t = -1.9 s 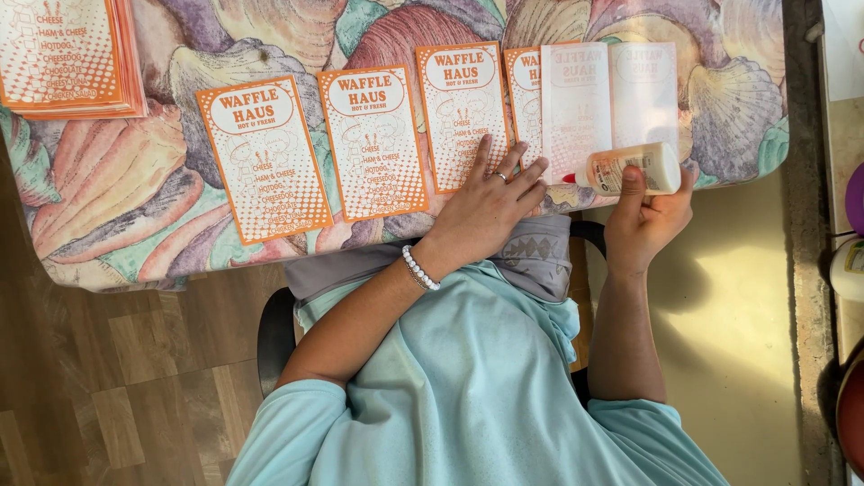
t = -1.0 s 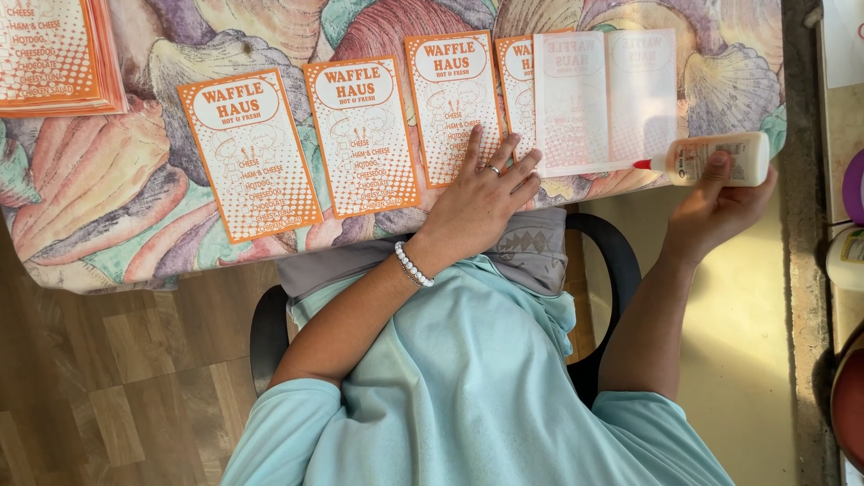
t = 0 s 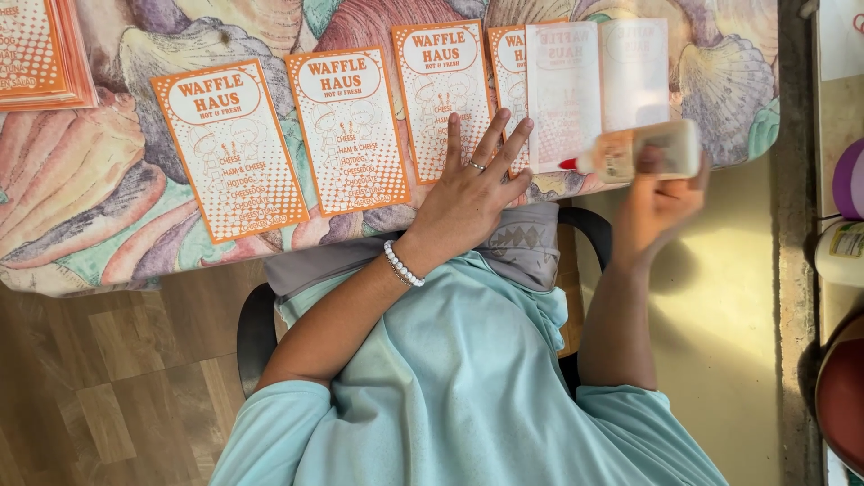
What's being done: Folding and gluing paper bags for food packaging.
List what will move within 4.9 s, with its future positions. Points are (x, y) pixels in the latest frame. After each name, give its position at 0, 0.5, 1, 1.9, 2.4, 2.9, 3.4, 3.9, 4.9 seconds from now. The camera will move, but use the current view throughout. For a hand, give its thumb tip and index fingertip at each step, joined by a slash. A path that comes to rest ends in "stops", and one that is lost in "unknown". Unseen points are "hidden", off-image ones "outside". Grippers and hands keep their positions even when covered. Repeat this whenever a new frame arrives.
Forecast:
white glue bottle with red tip: (640, 153) (615, 152) (599, 146) (599, 66) (597, 12) outside (780, 77) (764, 98) (764, 98)
orange and white Waffle Haus paper bag: (598, 93) (598, 93) (598, 93) (598, 93) (598, 93) (598, 93) (598, 93) (598, 93) (638, 127)
left hand: (507, 192)/(524, 177) (503, 191)/(526, 176) (506, 193)/(527, 175) (514, 189)/(521, 174) (518, 191)/(522, 172) (518, 190)/(519, 172) (512, 209)/(520, 173) (553, 171)/(565, 130) (641, 65)/(733, 32)
right hand: (649, 145)/(671, 143) (622, 146)/(637, 138) (603, 145)/(622, 136) (609, 59)/(620, 66) outside outside (781, 79)/(801, 80) (707, 150)/(731, 152) (716, 184)/(701, 176)

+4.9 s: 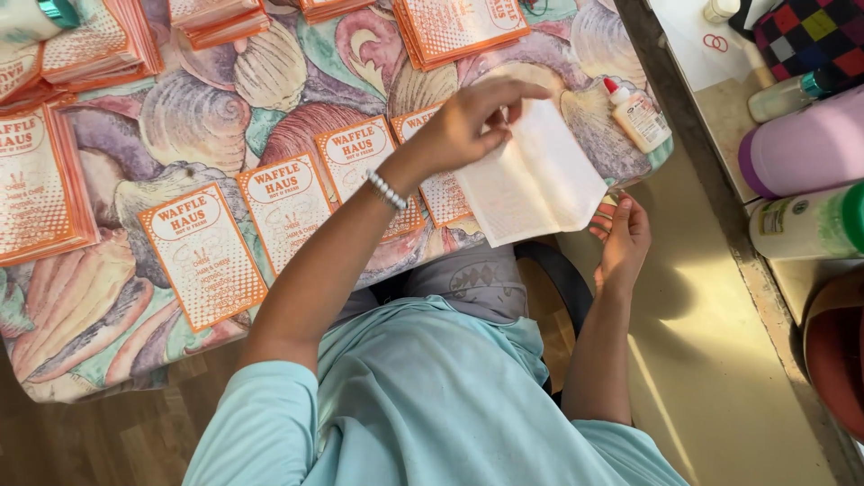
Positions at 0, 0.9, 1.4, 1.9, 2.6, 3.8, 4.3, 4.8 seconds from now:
orange and white Waffle Haus paper bag: (531, 171) (425, 251) (440, 250) (428, 278) (431, 268) (415, 254) (397, 208) (434, 239)
left hand: (502, 129)/(546, 96) (321, 259)/(322, 166) (401, 244)/(396, 233) (386, 236)/(384, 229) (381, 241)/(379, 233) (371, 246)/(371, 245) (309, 222)/(315, 217) (361, 222)/(360, 217)
right hand: (628, 201)/(618, 196) (481, 234)/(490, 146) (487, 213)/(545, 140) (463, 223)/(532, 140) (496, 213)/(543, 145) (442, 218)/(461, 217) (449, 211)/(462, 168) (504, 209)/(554, 139)

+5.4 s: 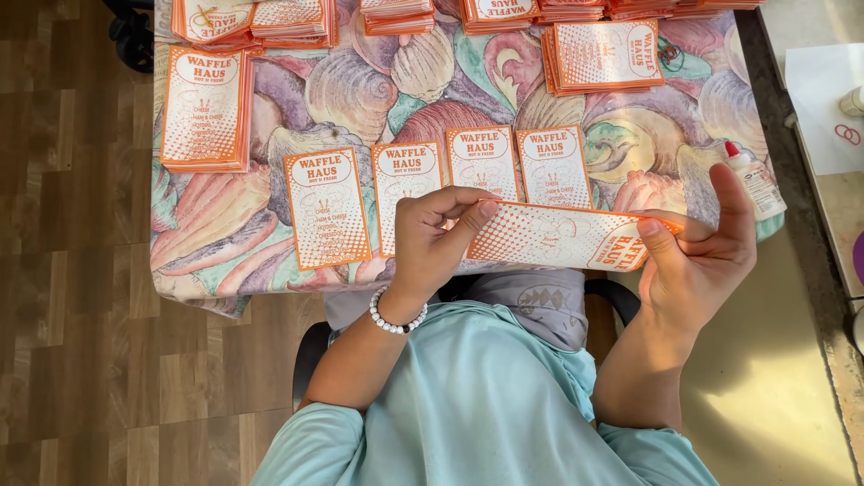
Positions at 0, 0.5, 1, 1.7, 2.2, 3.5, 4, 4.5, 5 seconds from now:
orange and white Waffle Haus paper bag: (564, 236) (563, 226) (555, 224) (517, 218) (522, 233) (537, 240) (540, 240) (522, 226) (540, 195)
left hand: (493, 206)/(494, 201) (485, 199)/(486, 197) (484, 199)/(488, 195) (506, 204)/(516, 202) (460, 193)/(465, 193) (469, 209)/(474, 197) (497, 211)/(495, 206) (513, 210)/(508, 208) (451, 165)/(456, 173)
right hand: (644, 219)/(720, 174) (641, 216)/(717, 173) (638, 214)/(714, 169) (523, 221)/(541, 186) (716, 201)/(696, 206) (642, 212)/(723, 168) (632, 200)/(693, 151) (515, 214)/(529, 187) (707, 205)/(679, 201)

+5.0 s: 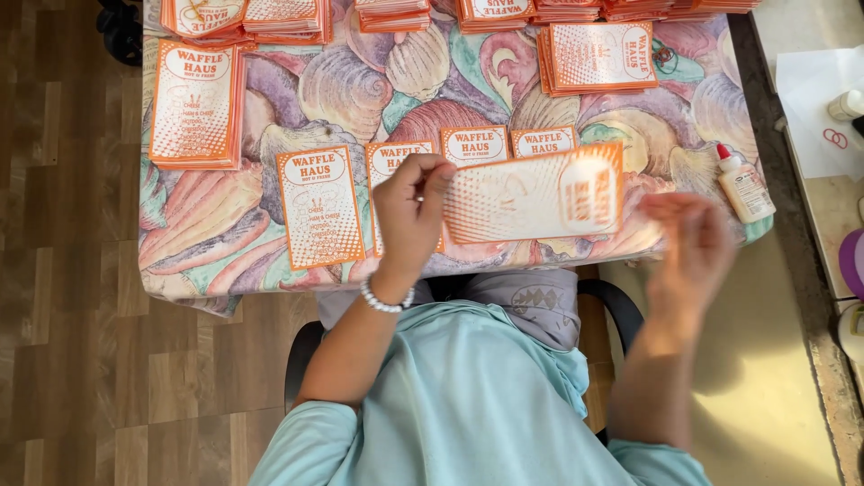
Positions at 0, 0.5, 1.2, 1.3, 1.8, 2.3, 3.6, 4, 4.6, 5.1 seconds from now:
white glue bottle with red tip: (745, 189) (745, 189) (745, 189) (745, 189) (745, 189) (745, 189) (745, 189) (740, 184) (810, 189) (612, 217)
orange and white Waffle Haus paper bag: (533, 197) (609, 185) (645, 167) (647, 169) (655, 165) stops
orange and white Waffle Haus paper bag: (544, 143) (544, 143) (544, 143) (544, 143) (567, 169) (572, 174) (598, 167) (582, 178) stops
left hand: (444, 165)/(450, 173) (522, 181)/(526, 184) (553, 241)/(552, 235) (551, 239)/(551, 235) (561, 257)/(565, 239) (573, 214)/(570, 200) (533, 200)/(535, 179) (521, 223)/(545, 209) (519, 244)/(543, 223) (516, 245)/(528, 238)
right hand: (698, 207)/(670, 203) (594, 213)/(599, 225) (633, 211)/(653, 202) (624, 231)/(635, 224) (579, 227)/(591, 230) (571, 233)/(588, 223) (634, 204)/(690, 173) (725, 211)/(760, 180) (800, 186)/(820, 189) (610, 225)/(625, 210)

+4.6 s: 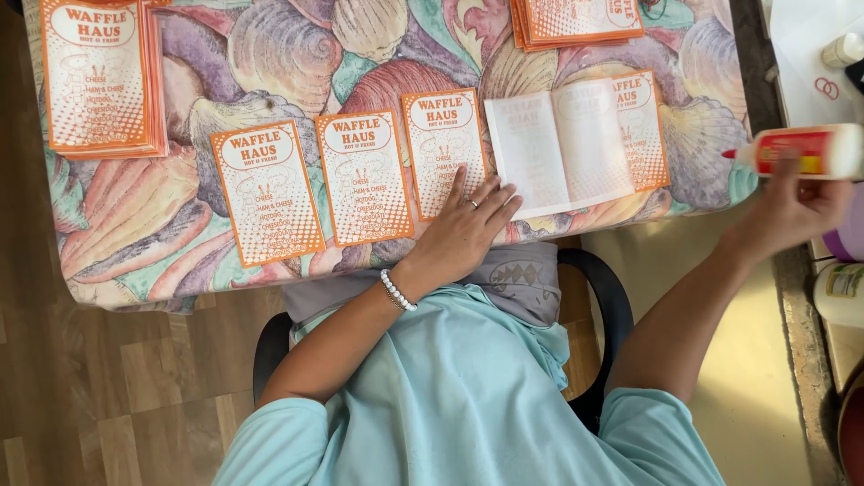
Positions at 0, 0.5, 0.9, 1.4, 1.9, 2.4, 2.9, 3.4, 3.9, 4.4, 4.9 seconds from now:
white glue bottle with red tip: (802, 153) (593, 194) (564, 197) (573, 195) (558, 198) (607, 191) (640, 189) (678, 185) (711, 187) (573, 188) (553, 169)
left hand: (494, 225)/(519, 200) (492, 225)/(504, 216) (489, 232)/(505, 218) (483, 233)/(508, 223) (482, 230)/(504, 222) (482, 232)/(503, 219) (481, 233)/(504, 219) (481, 233)/(502, 220) (475, 237)/(498, 222) stops
right hand: (791, 148)/(813, 151) (591, 201)/(607, 183) (567, 204)/(580, 182) (579, 200)/(590, 184) (560, 203)/(576, 185) (608, 193)/(627, 181) (643, 189)/(662, 181) (682, 185)/(707, 174) (716, 187)/(737, 183) (579, 195)/(594, 176) (563, 176)/(573, 157)

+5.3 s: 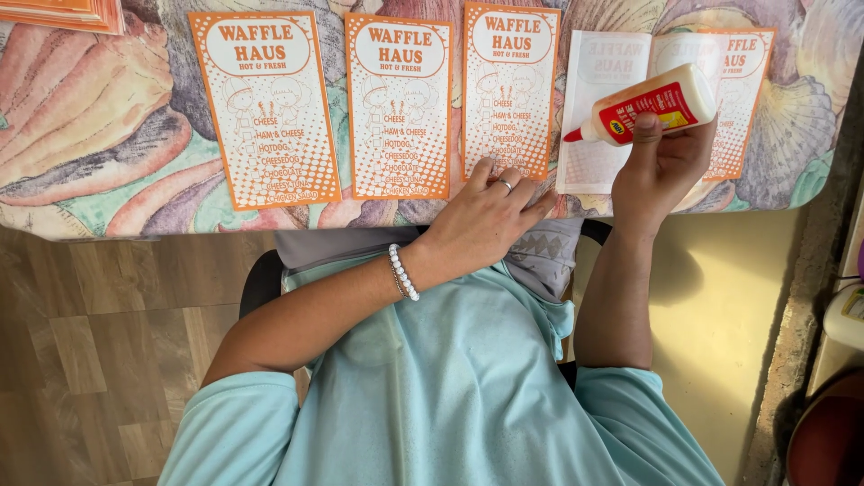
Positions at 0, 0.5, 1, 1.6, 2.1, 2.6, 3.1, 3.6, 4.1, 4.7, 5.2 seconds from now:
white glue bottle with red tip: (649, 107) (664, 35) outside (838, 203) (835, 172) (841, 166) stops
orange and white Waffle Haus paper bag: (639, 115) (639, 115) (639, 115) (639, 115) (645, 130) (819, 196) (597, 222) (652, 238) (616, 248) (620, 250) (630, 252)
left hand: (527, 213)/(551, 192) (524, 209)/(547, 193) (520, 214)/(542, 195) (650, 58)/(689, 18) (656, 65)/outside (795, 194)/outside (607, 162)/(735, 54) (673, 259)/(689, 239) (658, 244)/(666, 188) (650, 230)/(654, 211) (661, 238)/(668, 235)
right hand: (651, 112)/(669, 96) (665, 41)/(678, 42) outside (844, 206)/(856, 225) (826, 177)/(836, 197) (831, 252)/(837, 252) (667, 239)/(724, 112) (649, 261)/(813, 156) (687, 248)/(863, 190) (689, 244)/(858, 186) (696, 258)/(748, 216)

